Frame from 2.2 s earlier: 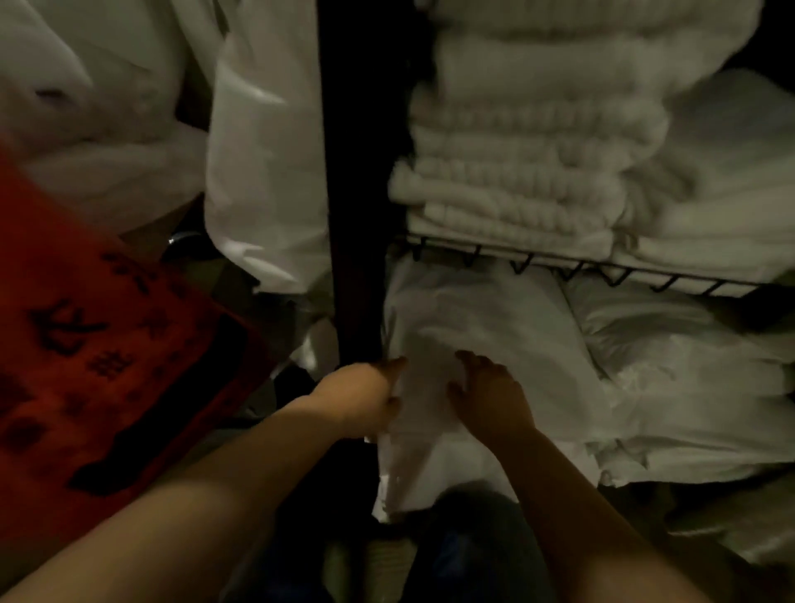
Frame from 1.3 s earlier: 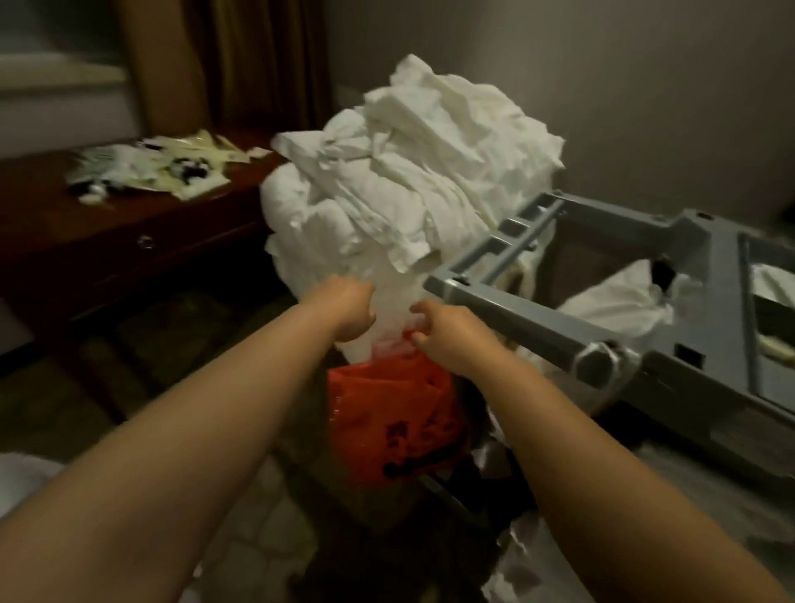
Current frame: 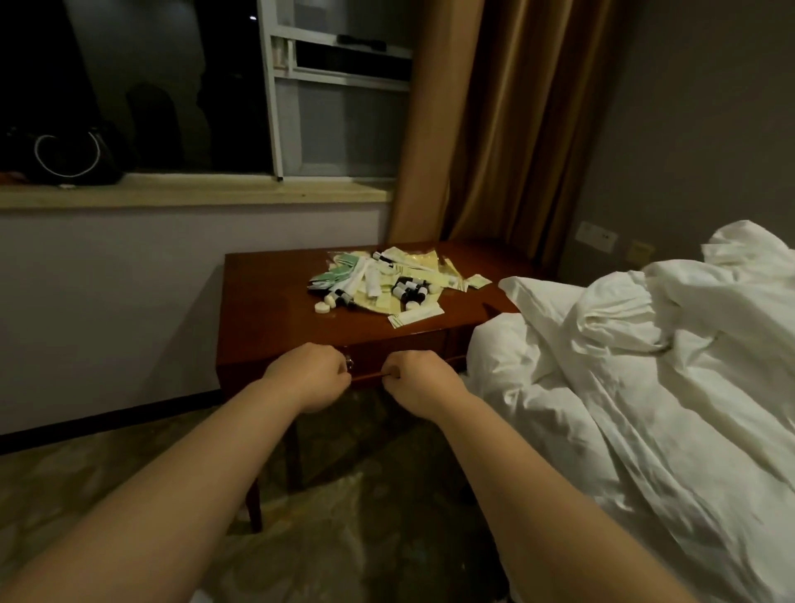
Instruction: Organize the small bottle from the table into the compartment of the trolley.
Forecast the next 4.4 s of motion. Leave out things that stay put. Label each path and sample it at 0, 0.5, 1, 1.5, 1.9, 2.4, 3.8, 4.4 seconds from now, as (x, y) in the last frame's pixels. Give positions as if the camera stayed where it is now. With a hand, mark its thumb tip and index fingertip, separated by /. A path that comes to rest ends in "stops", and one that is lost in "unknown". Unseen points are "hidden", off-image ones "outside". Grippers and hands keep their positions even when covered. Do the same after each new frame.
small dark bottle with white label: hidden (331, 300) (331, 300) (331, 300) (331, 300) (329, 294) (385, 255) (518, 317)
small dark bottle with white label: hidden (342, 298) (342, 298) (342, 298) (342, 298) (340, 296) (397, 257) (533, 335)
left hand: (350, 370)/(347, 383) (348, 286)/(342, 293) (337, 250)/(339, 256) (319, 252)/(323, 256) (333, 290)/(321, 293) (331, 297)/(324, 304) (391, 261)/(392, 257) (517, 333)/(520, 316)
right hand: (386, 374)/(379, 371) (370, 271)/(368, 271) (376, 262)/(372, 259) (355, 255)/(352, 254) (341, 288)/(344, 287) (341, 296)/(341, 299) (393, 257)/(397, 252) (526, 333)/(535, 329)

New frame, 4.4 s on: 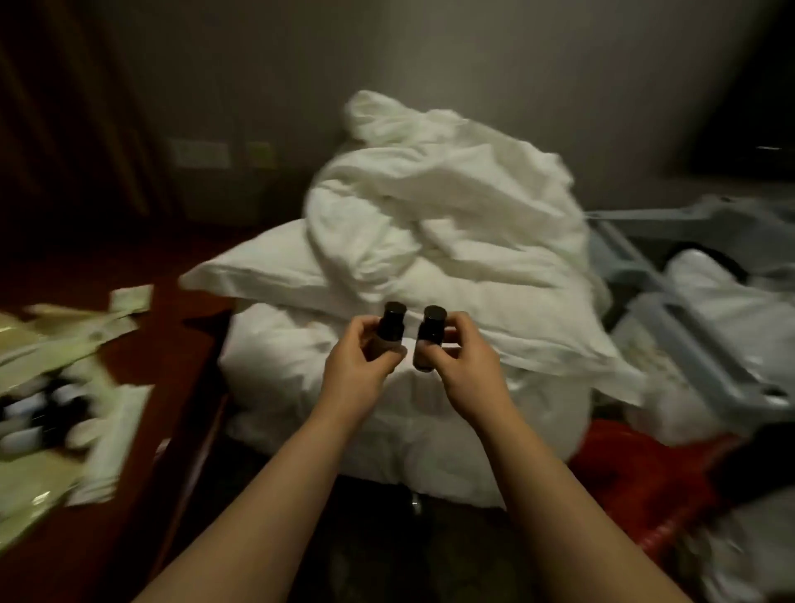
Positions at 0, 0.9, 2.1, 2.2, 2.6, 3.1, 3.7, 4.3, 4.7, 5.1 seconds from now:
small dark bottle with white label: (390, 329) outside outside outside hidden hidden hidden hidden hidden hidden
small dark bottle with white label: (430, 337) outside outside outside hidden hidden hidden hidden hidden hidden
left hand: (407, 350)/(394, 327) outside outside outside outside outside outside outside outside (31, 462)/outside
right hand: (420, 341)/(427, 329) outside outside outside outside outside outside outside/(521, 594) (208, 575)/(158, 553) (48, 386)/(26, 377)

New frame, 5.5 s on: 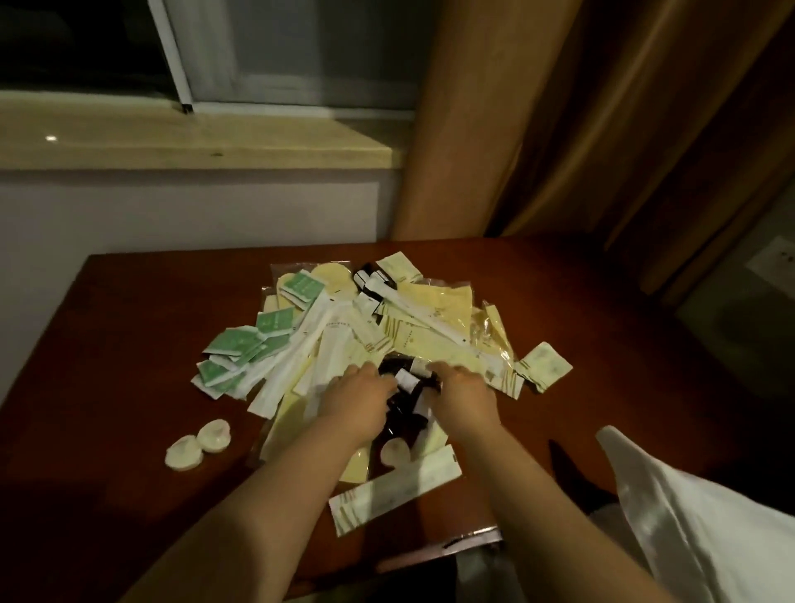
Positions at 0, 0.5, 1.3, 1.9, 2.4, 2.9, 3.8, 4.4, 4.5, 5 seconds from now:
small dark bottle with white label: (394, 405) (391, 404) (449, 385) hidden hidden hidden hidden hidden hidden hidden
small dark bottle with white label: (422, 407) (418, 404) (474, 402) hidden hidden hidden hidden hidden hidden hidden
left hand: (374, 399)/(394, 377) (372, 402)/(390, 384) (458, 393)/(458, 373) unknown
right hand: (424, 385)/(426, 362) (418, 391)/(430, 376) (457, 406)/(498, 368) unknown

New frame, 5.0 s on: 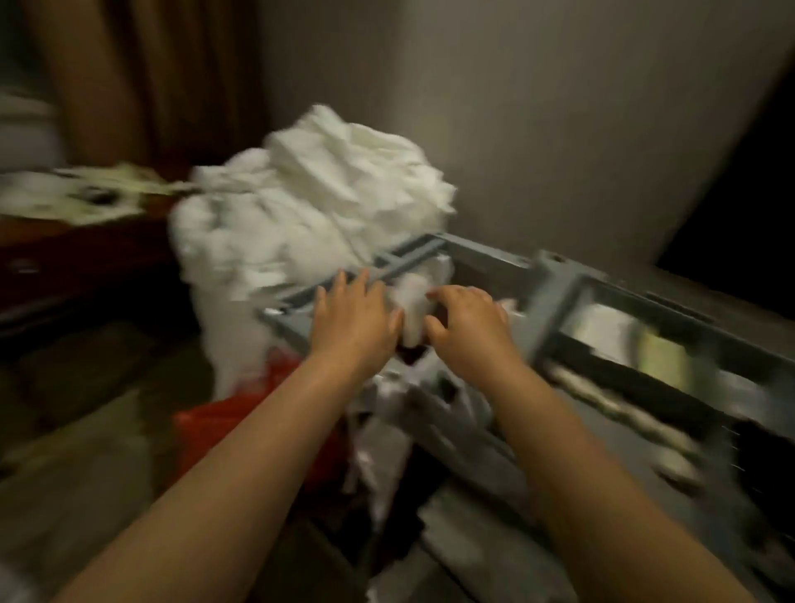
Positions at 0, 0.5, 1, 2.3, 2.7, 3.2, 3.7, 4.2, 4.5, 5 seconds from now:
small dark bottle with white label: (91, 212) (91, 212) (91, 212) (91, 212) (90, 211) (82, 187) (91, 175) (154, 177) (216, 191) (381, 369)
small dark bottle with white label: (91, 197) (91, 197) (91, 197) (91, 197) (93, 199) (89, 169) (93, 158) (155, 164) (213, 193) (383, 422)
left hand: (402, 306)/(381, 279) outside outside (82, 196)/(86, 193) (83, 200)/(86, 196) (81, 170)/(77, 164) (83, 152)/(84, 153) (139, 160)/(141, 154) (197, 179)/(199, 169) (373, 361)/(388, 350)
right hand: (427, 314)/(427, 288) (60, 293)/(66, 281) outside (92, 191)/(90, 195) (91, 195)/(92, 196) (82, 171)/(84, 168) (83, 156)/(87, 154) (146, 165)/(149, 158) (209, 195)/(210, 185) (381, 410)/(401, 403)

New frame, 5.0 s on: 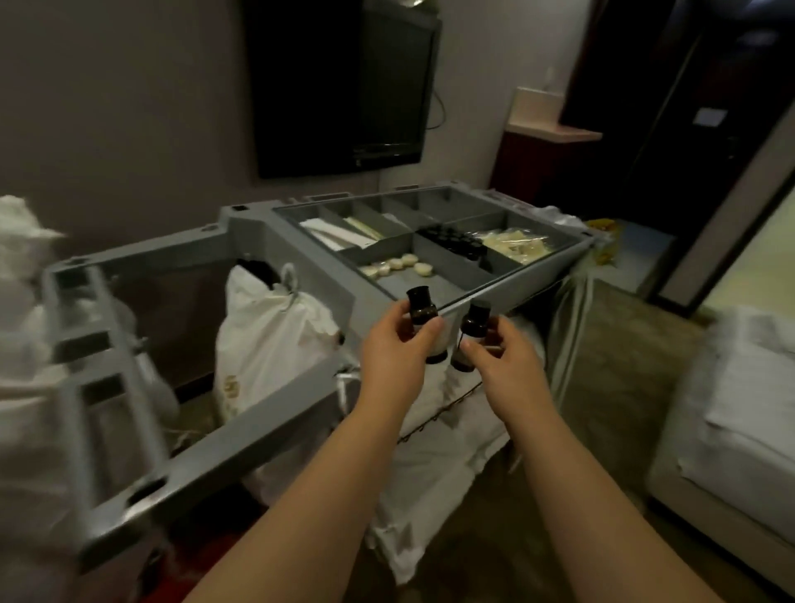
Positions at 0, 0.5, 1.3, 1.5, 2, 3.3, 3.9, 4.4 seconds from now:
small dark bottle with white label: (426, 324) (473, 241) (457, 252) (454, 252) hidden hidden hidden hidden
small dark bottle with white label: (471, 334) (514, 250) (483, 249) (474, 253) hidden hidden hidden hidden
left hand: (442, 316)/(435, 303) (477, 238)/(472, 230) (460, 255)/(452, 244) (455, 251)/(442, 238) (467, 261)/(437, 235) unknown
right hand: (460, 334)/(462, 319) (505, 251)/(513, 241) (478, 256)/(475, 241) (472, 258)/(460, 242) (464, 261)/(455, 224) unknown

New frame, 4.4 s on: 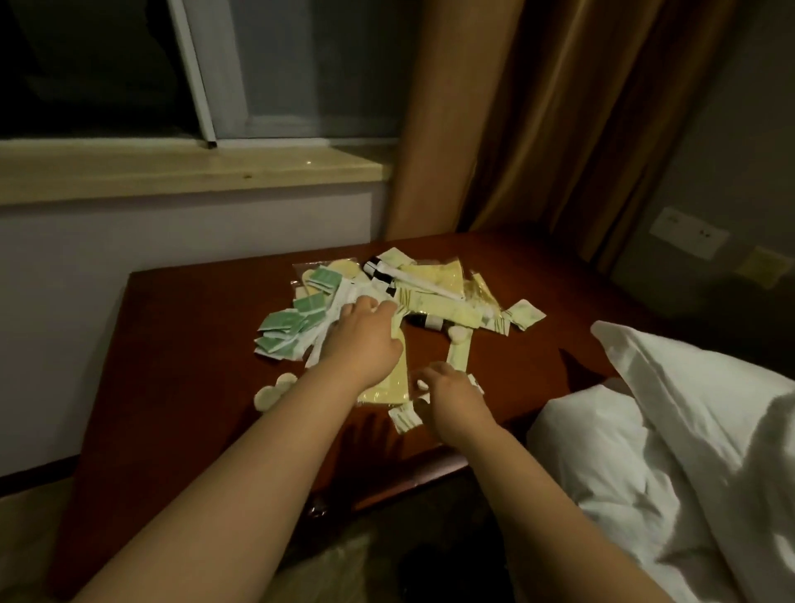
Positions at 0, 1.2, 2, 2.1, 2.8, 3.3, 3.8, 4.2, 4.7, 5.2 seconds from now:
small dark bottle with white label: (384, 286) (384, 286) (368, 278) (368, 274) (348, 280) (337, 278) (383, 291) (377, 299) (358, 301) (296, 308)
small dark bottle with white label: (429, 322) hidden (417, 299) (412, 285) (360, 262) (349, 260) (397, 272) (392, 282) (374, 286) (314, 290)
small dark bottle with white label: (376, 265) (376, 265) (376, 265) (376, 265) (377, 266) (393, 262) (408, 283) (388, 281) (365, 283) (299, 286)
left hand: (394, 333)/(393, 295) (367, 273)/(369, 255) (371, 273)/(362, 265) (376, 265)/(367, 264) (362, 264)/(356, 259) (351, 266)/(345, 256) (398, 273)/(397, 269) (397, 280)/(398, 278) (377, 282)/(374, 280) (323, 286)/(306, 291)
right hand: (415, 396)/(410, 370) (411, 326)/(408, 301) (412, 297)/(411, 298) (405, 285)/(404, 281) (377, 251)/(382, 250) (386, 253)/(387, 253) (408, 273)/(403, 272) (410, 278)/(402, 275) (423, 319)/(407, 299) (364, 330)/(352, 306)

